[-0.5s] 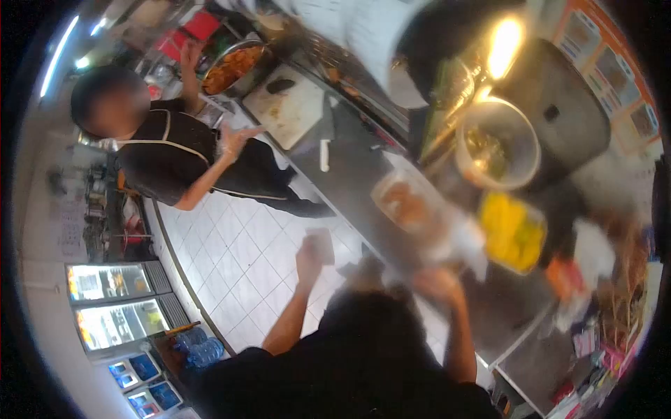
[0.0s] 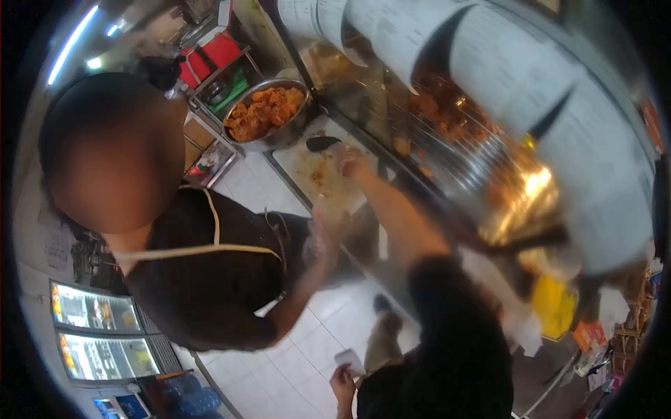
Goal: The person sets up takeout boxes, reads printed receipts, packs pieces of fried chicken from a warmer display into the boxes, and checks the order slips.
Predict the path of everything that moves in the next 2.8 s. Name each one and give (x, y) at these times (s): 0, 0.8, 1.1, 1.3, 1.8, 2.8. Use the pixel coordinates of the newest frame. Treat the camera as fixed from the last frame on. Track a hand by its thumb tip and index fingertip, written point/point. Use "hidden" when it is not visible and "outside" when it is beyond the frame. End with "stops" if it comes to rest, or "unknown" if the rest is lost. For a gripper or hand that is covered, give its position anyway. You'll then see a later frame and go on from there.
white paper slip: (349, 362) (441, 372) (465, 371) (476, 370) (479, 373) (417, 305)
small black scoop: (322, 144) (467, 312) (537, 366) (531, 367) (536, 360) (425, 224)
left hand: (346, 372)/(349, 366) (435, 349)/(433, 343) (483, 359)/(475, 355) (483, 355)/(474, 356) (485, 358)/(477, 358) (416, 314)/(405, 287)
right hand: (342, 164)/(338, 155) (450, 325)/(443, 313) (522, 371)/(527, 358) (514, 362)/(522, 355) (515, 360)/(524, 347) (410, 231)/(414, 220)

